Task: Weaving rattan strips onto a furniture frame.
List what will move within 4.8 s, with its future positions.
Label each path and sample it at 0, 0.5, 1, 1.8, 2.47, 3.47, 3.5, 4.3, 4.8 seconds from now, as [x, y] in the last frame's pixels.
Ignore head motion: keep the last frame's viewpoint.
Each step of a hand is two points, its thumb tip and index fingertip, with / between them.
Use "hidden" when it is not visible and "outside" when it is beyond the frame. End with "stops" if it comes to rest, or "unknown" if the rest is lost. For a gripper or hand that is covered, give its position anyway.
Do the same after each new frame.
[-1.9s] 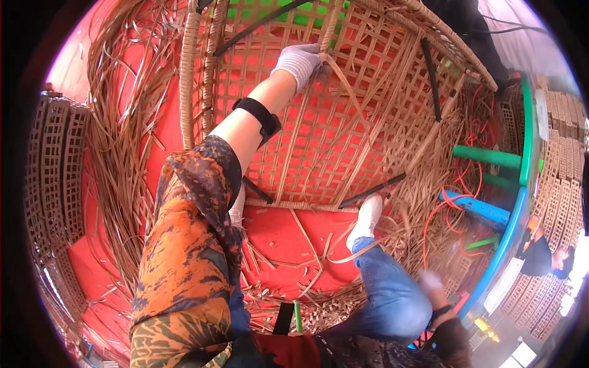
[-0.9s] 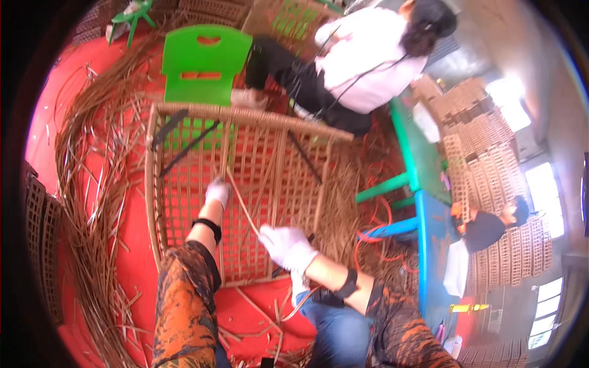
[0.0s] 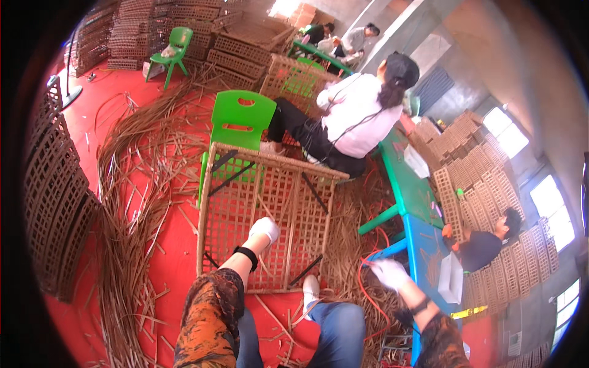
long tan rattan strip: [267, 213] [293, 233] [302, 243] [278, 257] [260, 256] [260, 257] [258, 257] [261, 244] [275, 260]
left hand: [270, 229]/[270, 229] [285, 247]/[285, 249] [273, 196]/[268, 194] [266, 192]/[266, 196] [267, 201]/[271, 200] [267, 202]/[271, 204] [266, 202]/[270, 204] [270, 203]/[269, 206] [277, 198]/[268, 201]
right hand: [375, 268]/[375, 269] [276, 203]/[274, 207] [297, 198]/[294, 203] [279, 200]/[275, 201] [280, 197]/[278, 199] [269, 196]/[263, 191] [269, 196]/[263, 191] [278, 194]/[281, 197] [291, 291]/[289, 288]

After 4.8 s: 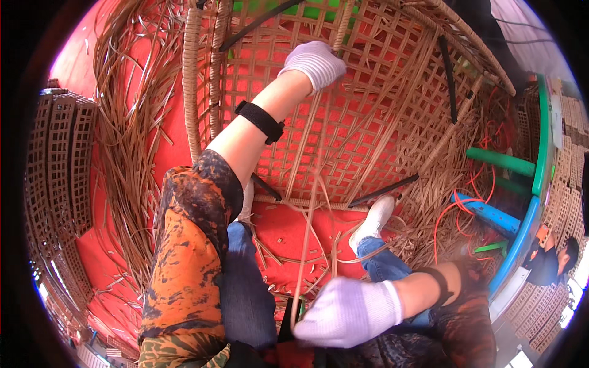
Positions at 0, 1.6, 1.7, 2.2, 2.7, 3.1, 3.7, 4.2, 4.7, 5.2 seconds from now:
long tan rattan strip: [306, 239] [332, 171] [336, 171] [383, 153] [368, 127] [385, 165] [299, 176] [308, 227] [303, 183] [380, 195]
left hand: [343, 62]/[325, 64] [317, 66]/[319, 78] [320, 66]/[323, 79] [332, 68]/[332, 67] [327, 65]/[329, 65] [326, 58]/[326, 71] [313, 72]/[320, 78] [337, 83]/[323, 76] [313, 80]/[318, 87] [325, 89]/[318, 84]
right hand: [316, 338]/[315, 331] [335, 72]/[327, 68] [331, 68]/[322, 68] [423, 280]/[421, 280] [367, 100]/[369, 85] [334, 80]/[335, 86] [329, 69]/[317, 67] [335, 316]/[334, 311] [327, 76]/[318, 73] [409, 261]/[412, 257]

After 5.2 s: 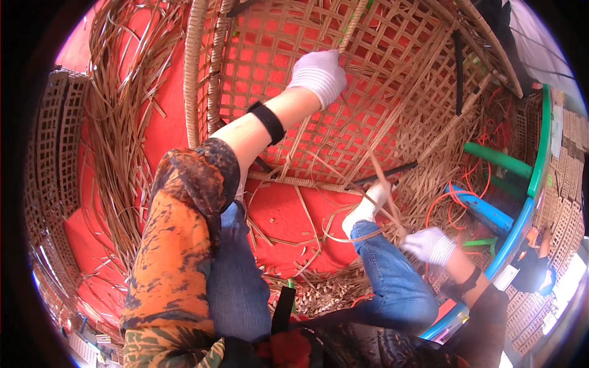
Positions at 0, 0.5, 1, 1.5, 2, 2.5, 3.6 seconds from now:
long tan rattan strip: [382, 179] [375, 169] [322, 169] [323, 181] [298, 161] [331, 193] [369, 133]
left hand: [336, 68]/[328, 62] [332, 69]/[328, 61] [321, 59]/[321, 66] [340, 81]/[317, 78] [324, 70]/[327, 81] [340, 86]/[324, 76] [319, 79]/[320, 79]
right hand: [404, 248]/[407, 244] [434, 294]/[439, 288] [380, 93]/[373, 83] [343, 236]/[348, 228] [339, 74]/[333, 71] [354, 321]/[358, 312] [415, 291]/[414, 282]

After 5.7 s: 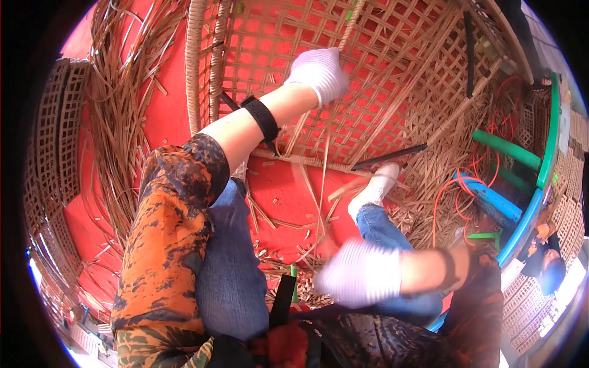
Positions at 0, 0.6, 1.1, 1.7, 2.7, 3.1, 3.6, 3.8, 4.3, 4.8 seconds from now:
long tan rattan strip: [324, 184] [356, 135] [266, 166] [351, 123] [320, 151] [317, 151] [331, 182] [299, 162] [312, 145] [371, 142]
left hand: [350, 74]/[332, 62] [330, 60]/[334, 73] [321, 60]/[321, 61] [331, 68]/[323, 72] [317, 61]/[319, 68] [317, 65]/[319, 65] [318, 71]/[318, 68] [311, 62]/[312, 68] [313, 63]/[311, 75] [324, 71]/[324, 71]
right hand: [364, 275]/[361, 266] [345, 76]/[343, 78] [345, 163]/[338, 154] [351, 147]/[358, 144] [341, 62]/[332, 51] [331, 65]/[330, 64] [334, 67]/[329, 65] [333, 68]/[327, 64] [324, 67]/[315, 62] [412, 224]/[417, 226]

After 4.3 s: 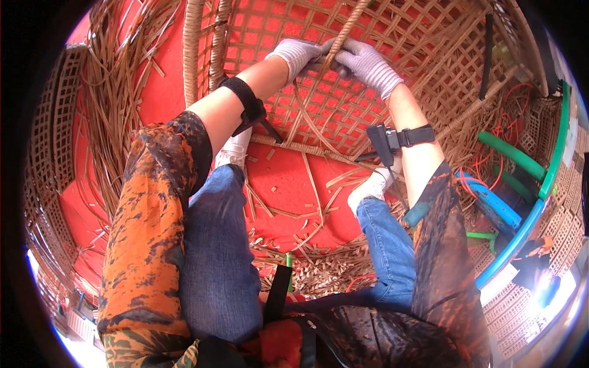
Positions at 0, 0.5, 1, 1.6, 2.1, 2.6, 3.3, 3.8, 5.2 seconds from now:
long tan rattan strip: [318, 133] [379, 134] [384, 123] [331, 98] [319, 131] [332, 127] [271, 154] [301, 145] [325, 160]
left hand: [323, 49]/[320, 60] [335, 57]/[335, 57] [336, 57]/[335, 57] [345, 69]/[336, 59] [330, 56]/[327, 63] [327, 61]/[331, 65] [322, 61]/[322, 62] [331, 68]/[326, 77] [312, 74]/[310, 74]
right hand: [336, 53]/[326, 47] [414, 221]/[419, 223] [369, 80]/[371, 72] [328, 110]/[336, 112] [352, 65]/[346, 58] [335, 65]/[335, 60] [330, 144]/[325, 141] [338, 143]/[346, 142] [327, 140]/[323, 135]

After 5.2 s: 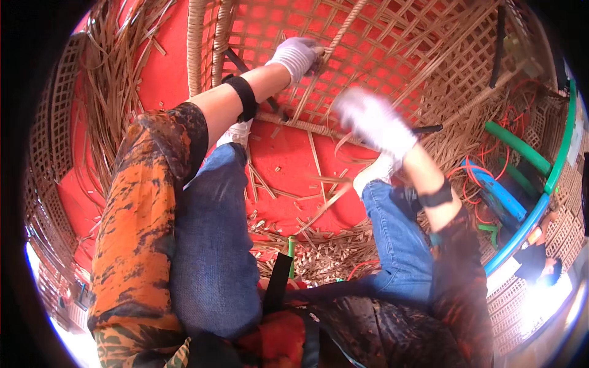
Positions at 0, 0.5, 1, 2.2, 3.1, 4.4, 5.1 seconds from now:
long tan rattan strip: [336, 138] [345, 90] [331, 129] [283, 141] [351, 160] [279, 142] [296, 136]
left hand: [325, 49]/[323, 50] [342, 51]/[336, 65] [330, 55]/[331, 63] [323, 60]/[323, 65] [327, 67]/[332, 63] [327, 68]/[326, 63] [321, 68]/[322, 75]
right hand: [341, 116]/[336, 111] [346, 117]/[355, 116] [355, 71]/[347, 66] [334, 63]/[324, 59] [370, 249]/[374, 245] [285, 186]/[294, 183] [332, 76]/[337, 74]

